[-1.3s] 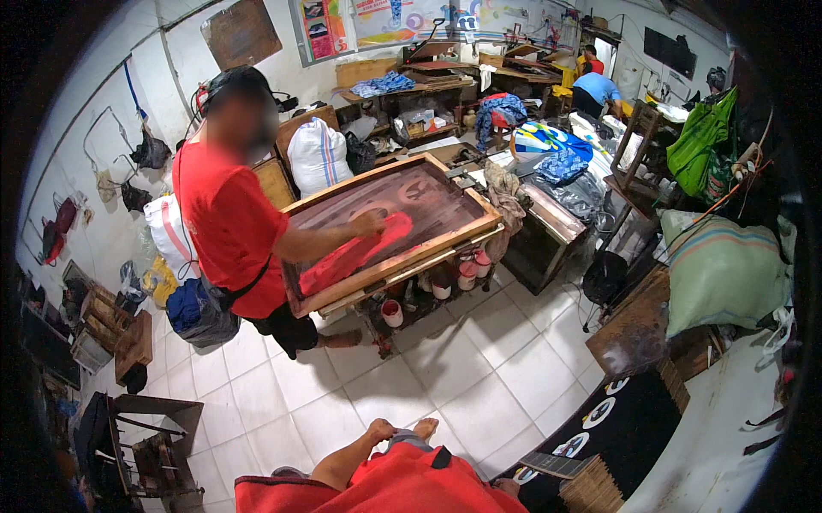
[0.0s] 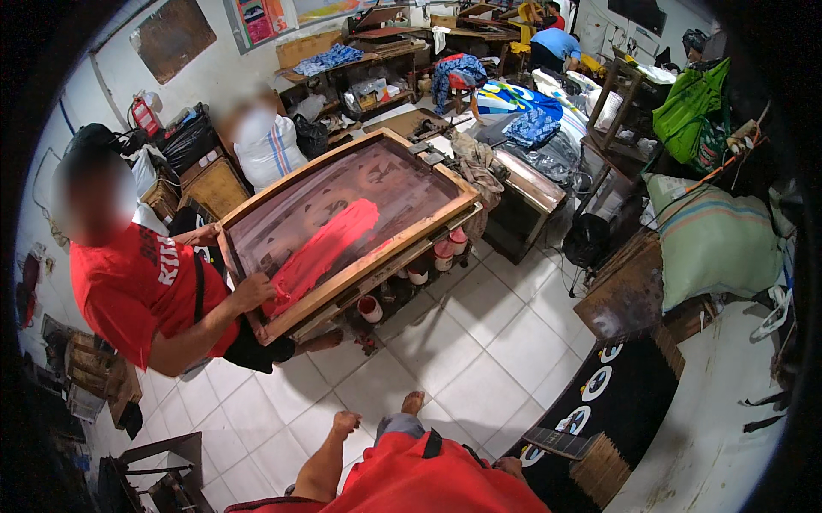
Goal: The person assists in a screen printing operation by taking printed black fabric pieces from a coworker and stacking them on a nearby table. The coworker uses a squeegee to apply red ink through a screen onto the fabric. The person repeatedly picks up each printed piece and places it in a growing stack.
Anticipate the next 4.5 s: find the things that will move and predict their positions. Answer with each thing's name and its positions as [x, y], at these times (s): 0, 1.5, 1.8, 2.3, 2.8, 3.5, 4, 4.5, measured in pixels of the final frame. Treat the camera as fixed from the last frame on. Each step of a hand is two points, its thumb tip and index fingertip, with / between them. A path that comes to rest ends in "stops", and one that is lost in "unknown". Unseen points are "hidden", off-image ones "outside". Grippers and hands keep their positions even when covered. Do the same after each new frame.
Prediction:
board with black cat-print fabric: hidden hidden [365, 268] [357, 231] [460, 349] [567, 359] [502, 495] [485, 475]
left hand: [360, 416]/[359, 422] [297, 346]/[294, 348] [279, 332]/[279, 333] [263, 334]/[265, 336] [307, 324]/[299, 316] [592, 185]/[557, 165] outside/[540, 497] [481, 480]/[503, 468]
right hand: [497, 463]/[498, 464] [453, 384]/[453, 382] [386, 303]/[385, 304] [395, 269]/[394, 267] [506, 451]/[511, 430] [491, 490]/[496, 482] outside [479, 502]/[487, 500]

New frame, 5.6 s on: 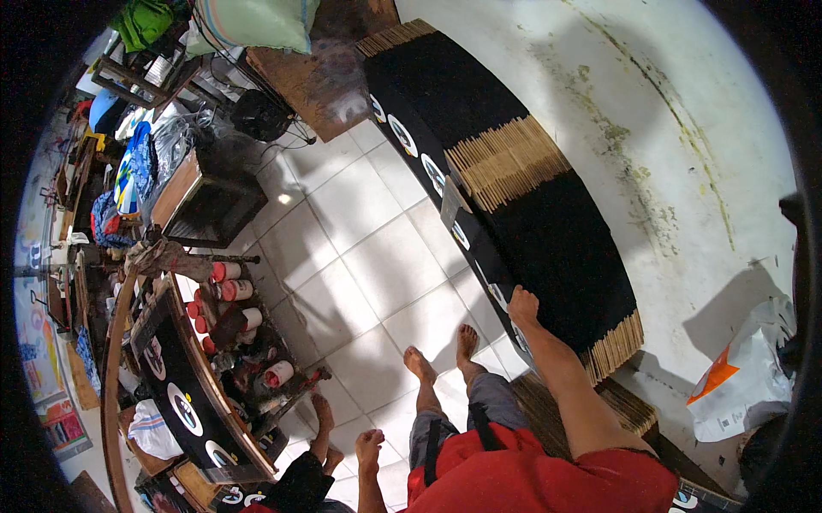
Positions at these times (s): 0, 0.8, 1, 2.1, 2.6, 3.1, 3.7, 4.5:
board with black cat-print fabric: [495, 285] [494, 276] [496, 278] [488, 214] stops
left hand: [380, 432]/[379, 432] [384, 445]/[384, 445] [386, 446]/[386, 447] [352, 415]/[354, 414] [383, 379]/[388, 382] [434, 370]/[437, 374] [414, 374]/[414, 375] [414, 381]/[415, 380]
right hand: [515, 302]/[519, 295] [520, 297]/[523, 293] [523, 298]/[526, 291] [477, 348]/[482, 340] [461, 253]/[468, 256] [434, 242]/[432, 236] [437, 257]/[435, 252] [426, 266]/[431, 267]

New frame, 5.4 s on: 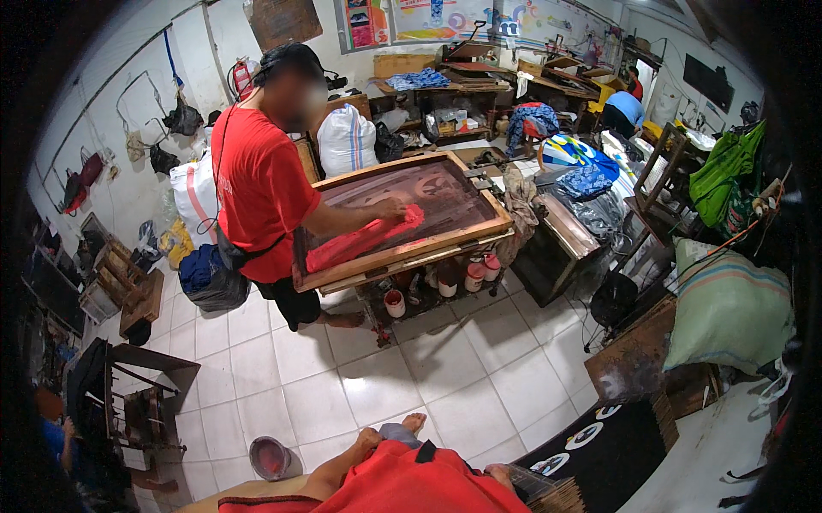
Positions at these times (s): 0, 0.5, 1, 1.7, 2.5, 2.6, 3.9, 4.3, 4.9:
board with black cat-print fabric: hidden hidden hidden hidden hidden hidden [402, 244] [396, 222] [413, 233]
left hand: [383, 442]/[383, 439] [381, 433]/[382, 437] [380, 393]/[378, 399] [354, 337]/[356, 338] [391, 350]/[388, 357] [391, 348]/[388, 354] [358, 322]/[358, 320] [312, 280]/[311, 281] [301, 268]/[298, 272]
right hand: [490, 467]/[489, 469] [488, 462]/[486, 463] [477, 449]/[477, 450] [471, 431]/[469, 430] [467, 451]/[469, 454] [469, 453]/[472, 455] [487, 430]/[486, 433] [428, 275]/[429, 278] [446, 271]/[446, 268]

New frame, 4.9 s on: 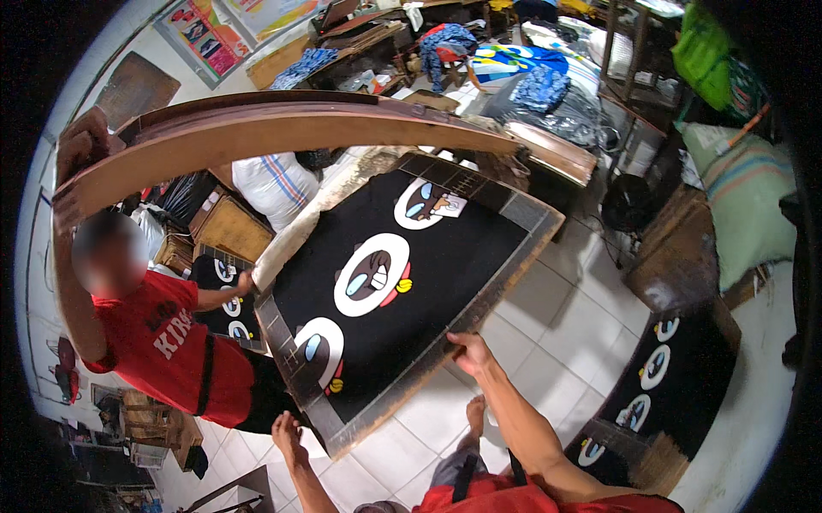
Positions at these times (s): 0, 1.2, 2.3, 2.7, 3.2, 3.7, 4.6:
board with black cat-print fabric: [383, 285] [613, 409] [606, 439] [625, 427] [645, 392] [647, 385] [655, 382]
left hand: [286, 412]/[287, 415] [757, 323]/[671, 314] [540, 433]/[540, 414] [448, 471]/[436, 470] [520, 449]/[513, 448] [503, 449]/[497, 450] [513, 438]/[509, 439]
right hand: [451, 333]/[448, 324] outside [618, 464]/[624, 464] [642, 442]/[647, 442] [662, 406]/[666, 406] [657, 401]/[664, 402] [672, 404]/[681, 407]

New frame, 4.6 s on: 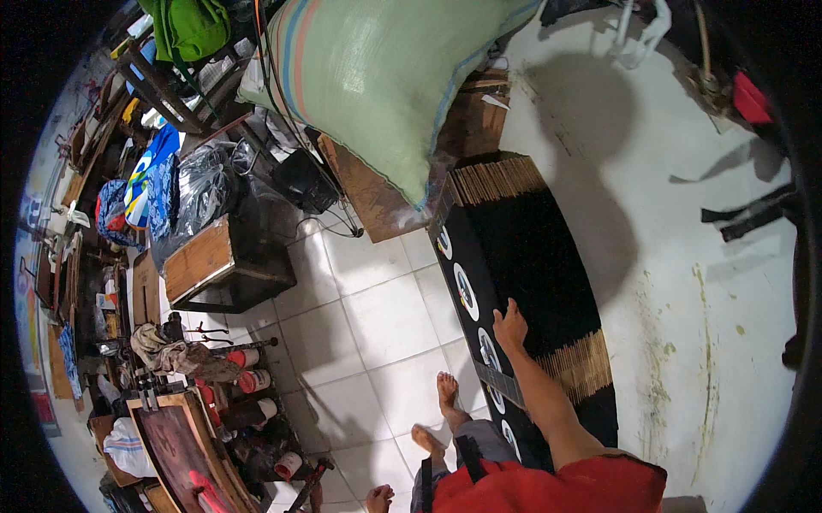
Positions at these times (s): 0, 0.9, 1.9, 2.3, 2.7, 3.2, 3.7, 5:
left hand: [386, 488]/[387, 488] [344, 483]/[346, 484] [372, 482]/[375, 482] [405, 509]/[406, 509] outside/[420, 512] [413, 511]/[416, 509] outside outside
right hand: [498, 314]/[513, 302] [512, 420]/[521, 398] [505, 461]/[512, 451] [505, 463]/[509, 455] [520, 480]/[526, 477] [505, 444]/[505, 444] [501, 457]/[504, 453] [453, 462]/[454, 456]

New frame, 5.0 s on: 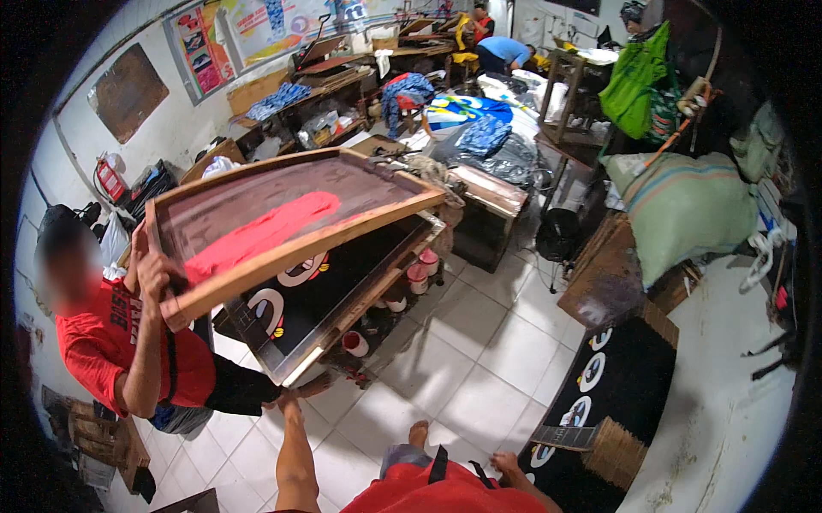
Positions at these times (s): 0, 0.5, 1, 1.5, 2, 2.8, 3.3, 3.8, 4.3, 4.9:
board with black cat-print fabric: [327, 282] [312, 263] [356, 304] [502, 361] [563, 364] [522, 497] [510, 494] [528, 502] [532, 502] [537, 505]
left hand: [293, 392]/[294, 394] [267, 381]/[266, 387] [263, 415]/[266, 420] [368, 295]/[349, 279] [569, 185]/[526, 183] outside [393, 478]/[398, 460] [363, 495]/[357, 487] [362, 495]/[357, 490] [378, 493]/[373, 487]
right hand: [489, 464]/[492, 461] [361, 308]/[362, 307] [422, 356]/[420, 344] [548, 497]/[555, 477] outside/[534, 509] outside [511, 510]/[516, 508] outside outside outside

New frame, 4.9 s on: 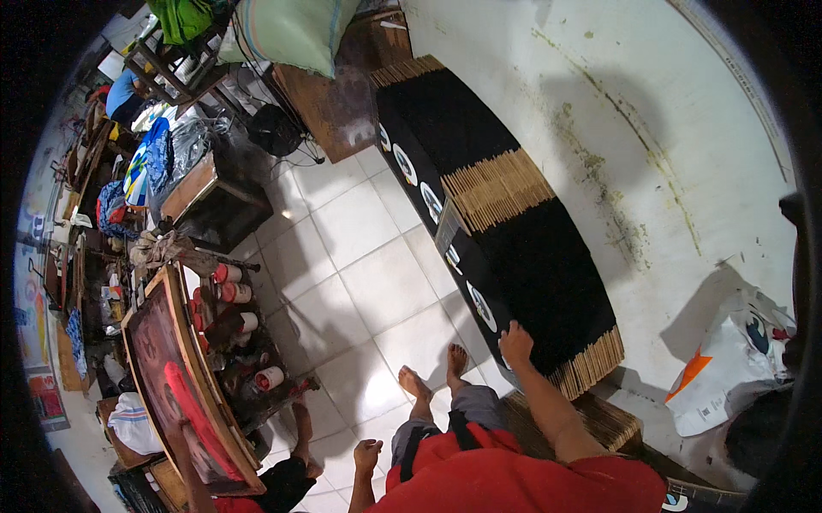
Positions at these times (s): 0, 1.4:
left hand: [381, 443]/[376, 443] [353, 417]/[357, 416]
right hand: [505, 333]/[514, 325] [479, 369]/[485, 367]

